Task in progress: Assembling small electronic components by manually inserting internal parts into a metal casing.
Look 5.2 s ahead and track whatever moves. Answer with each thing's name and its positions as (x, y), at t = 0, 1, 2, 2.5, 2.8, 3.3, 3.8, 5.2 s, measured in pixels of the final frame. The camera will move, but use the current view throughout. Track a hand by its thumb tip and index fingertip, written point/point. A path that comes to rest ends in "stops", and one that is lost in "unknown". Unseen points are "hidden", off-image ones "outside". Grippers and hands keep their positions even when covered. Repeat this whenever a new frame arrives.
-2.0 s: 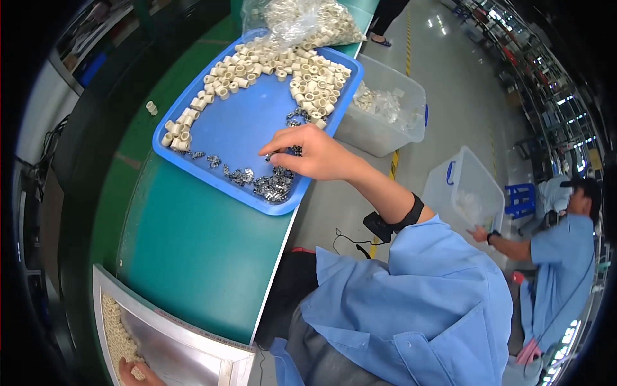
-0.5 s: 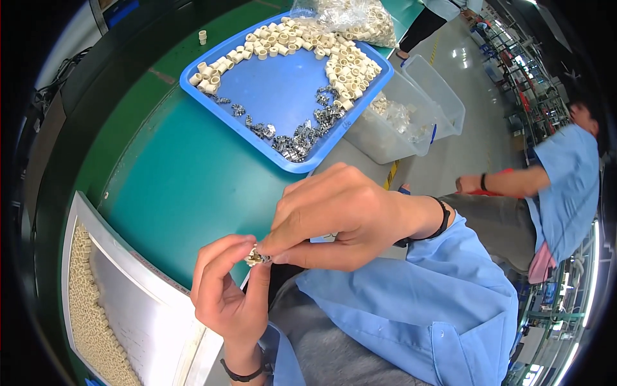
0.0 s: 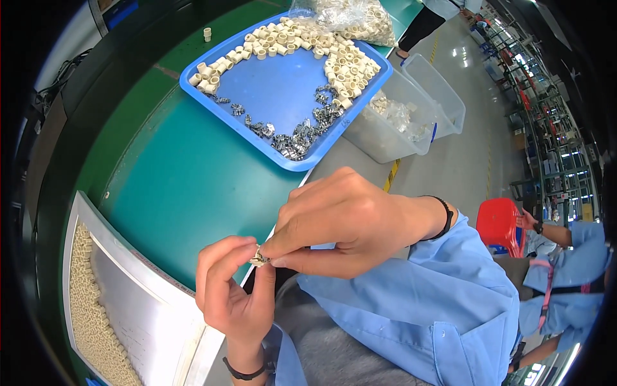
small cream plastic socket core: (257, 259) (224, 304) outside (194, 374) (187, 382) (188, 365) (190, 336) (211, 346)
small metal contact insert: (263, 259) (224, 304) outside (194, 373) (188, 383) (187, 367) (190, 334) (211, 342)
left hand: (265, 256)/(250, 245) (230, 298)/(206, 301) outside (209, 378)/(184, 371) (199, 380)/(183, 368) (195, 362)/(176, 351) (202, 340)/(180, 334) (218, 340)/(198, 344)
right hand: (284, 258)/(272, 254) (226, 282)/(196, 275) (91, 262)/(78, 258) (306, 68)/(304, 51) (290, 82)/(286, 71) (279, 56)/(280, 50) (306, 33)/(300, 26) (221, 337)/(202, 346)

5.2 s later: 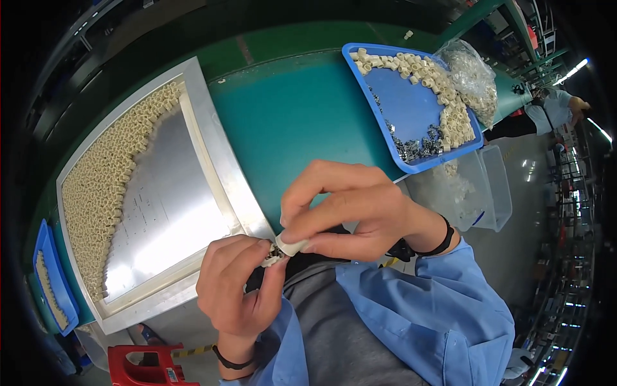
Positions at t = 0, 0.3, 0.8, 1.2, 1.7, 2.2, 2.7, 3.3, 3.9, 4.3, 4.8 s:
aluminium tray with shiny bottom, half full of cream parts: (154, 193) (154, 193) (154, 193) (154, 193) (154, 193) (154, 193) (154, 193) (146, 185) (149, 195) (164, 192) (180, 181)
small cream plastic socket core: (270, 256) (287, 262) (279, 238) hidden hidden hidden hidden hidden hidden hidden hidden
small metal contact insert: (274, 252) (289, 259) hidden hidden hidden hidden hidden hidden hidden hidden hidden
cream plastic cylindrical sleeve: (291, 244) (302, 252) (289, 231) (254, 208) (316, 59) (377, 34) (386, 36) stops
left hand: (276, 257)/(265, 244) (293, 259)/(277, 248) (293, 240)/(277, 227) (266, 211)/(244, 200) (253, 191)/(228, 162) (171, 276)/(160, 261) (111, 329)/(98, 327) (80, 290)/(90, 293) (89, 289)/(96, 287) (89, 268)/(95, 263) (108, 256)/(103, 242)
right hand: (307, 245)/(290, 241) (316, 256)/(306, 262) (306, 243)/(292, 238) (273, 213)/(261, 197) (320, 69)/(314, 57) (374, 36)/(375, 32) (350, 34)/(344, 22) (234, 133)/(241, 126) (301, 154)/(302, 135) (338, 176)/(339, 155) (335, 168)/(335, 149)

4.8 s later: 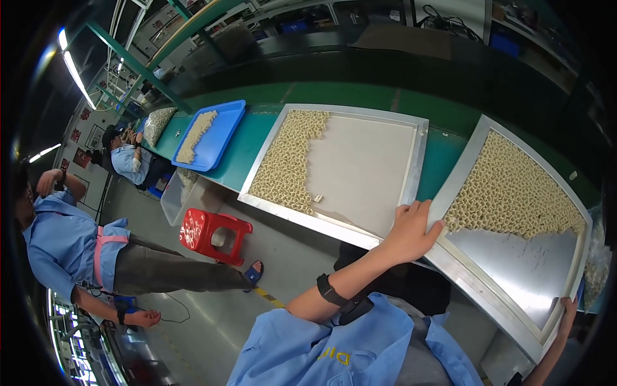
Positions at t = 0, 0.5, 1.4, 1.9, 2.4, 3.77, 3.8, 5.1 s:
aluminium tray with shiny bottom, half full of cream parts: (516, 232) (515, 230) (516, 229) (520, 226) (515, 222) (509, 217) stops
aluminium tray with matte liner and fewer cream parts: (339, 169) (344, 167) (359, 170) (365, 164) (371, 174) (389, 183) stops
left hand: (442, 224)/(430, 204) (439, 226)/(422, 202) (423, 236)/(407, 215) (398, 227)/(396, 209) (397, 234)/(393, 225) (560, 282)/(565, 269) (562, 276)/(566, 263) (565, 221)/(565, 216)
right hand: (567, 300)/(568, 287) (568, 299)/(573, 285) (569, 273)/(573, 257) (570, 266)/(573, 252) (571, 259)/(572, 245) unknown

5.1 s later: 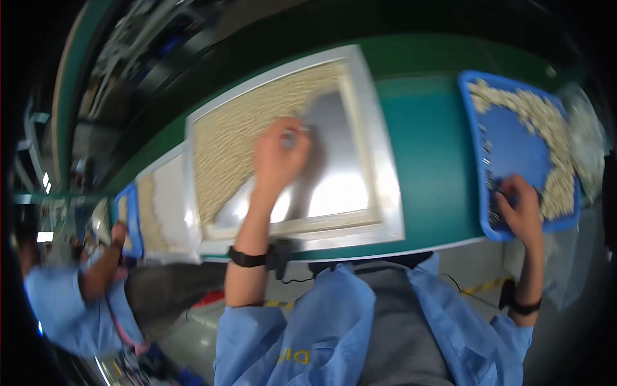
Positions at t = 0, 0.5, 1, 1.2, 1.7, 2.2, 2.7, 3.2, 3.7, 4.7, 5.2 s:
small cream plastic socket core: (305, 130) (319, 193) (240, 217) (257, 217) (254, 223) (250, 230) (246, 236) (324, 279) (362, 259) stops
small metal contact insert: hidden hidden hidden hidden (481, 194) (454, 163) (422, 188) (369, 276) (391, 268) (385, 261) (374, 260)
left hand: (304, 134)/(300, 130) (323, 199)/(320, 187) (248, 219)/(243, 210) (260, 220)/(256, 210) (149, 222)/(143, 224) (146, 214)/(149, 216) (244, 234)/(250, 223) (330, 287)/(334, 270) (363, 267)/(365, 244) stops
right hand: (503, 196)/(509, 192) (515, 181)/(514, 174) (521, 179)/(522, 171) (526, 180)/(526, 173) (489, 198)/(486, 190) (462, 173)/(458, 160) (431, 192)/(426, 182) (384, 279)/(381, 272) (399, 273)/(402, 266) (393, 265)/(395, 259) (391, 264)/(392, 257)

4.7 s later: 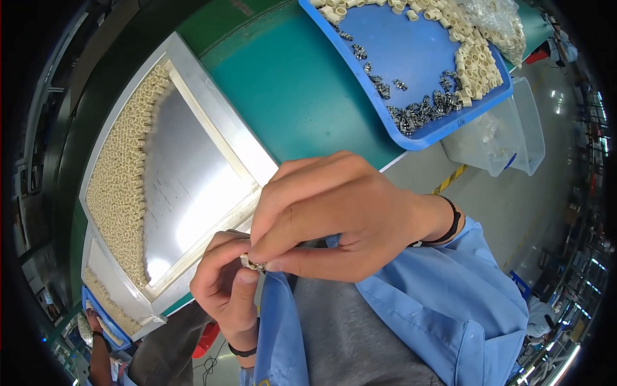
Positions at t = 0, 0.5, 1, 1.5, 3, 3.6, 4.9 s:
small cream plastic socket core: (251, 262) (250, 262) (255, 270) (246, 271) (233, 237) (221, 266) (206, 205)
small metal contact insert: (258, 265) (258, 263) (260, 271) (251, 274) (232, 235) (218, 273) (195, 218)
cream plastic cylindrical sleeve: hidden hidden hidden hidden (261, 184) (212, 267) (206, 191)
left hand: (254, 274)/(244, 241) (257, 274)/(246, 242) (261, 281)/(253, 250) (247, 286)/(243, 250) (226, 246)/(216, 225) (223, 279)/(202, 258) (198, 229)/(182, 201)
right hand: (278, 261)/(266, 259) (276, 259)/(265, 257) (284, 262)/(274, 262) (268, 266)/(248, 264) (264, 198)/(242, 172) (218, 284)/(197, 267) (201, 216)/(170, 199)

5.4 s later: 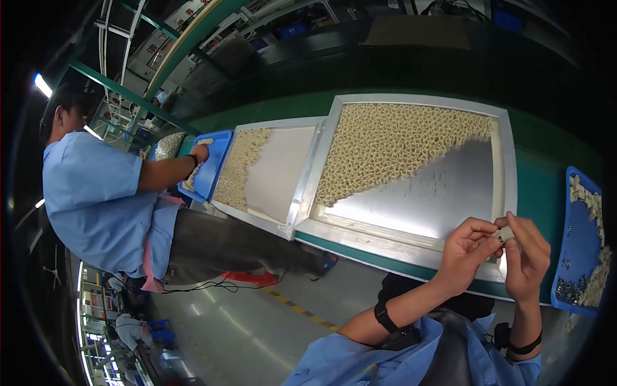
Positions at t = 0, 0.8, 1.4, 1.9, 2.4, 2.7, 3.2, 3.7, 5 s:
small cream plastic socket core: (497, 238) (493, 228) (556, 130) (559, 137) (565, 140) (565, 140) (565, 140) (565, 140) hidden
cream plastic cylindrical sleeve: (506, 234) (503, 224) (559, 125) (560, 131) (568, 135) stops
small cream plastic socket core: hidden hidden hidden hidden hidden hidden (436, 145) (446, 207) (450, 233)
left hand: (492, 240)/(492, 227) (480, 226)/(478, 229) (431, 236)/(427, 241) (432, 241)/(429, 239) (425, 242)/(425, 236) (423, 165)/(425, 155) (436, 149)/(436, 141) (446, 212)/(450, 200) (450, 242)/(457, 225)
right hand: (508, 244)/(507, 213) (498, 239)/(509, 204) (556, 130)/(559, 123) (560, 140)/(564, 132) (578, 163)/(580, 149) (573, 207)/(577, 192) (568, 245)/(571, 232) (573, 244)/(573, 235) (584, 251)/(585, 249)

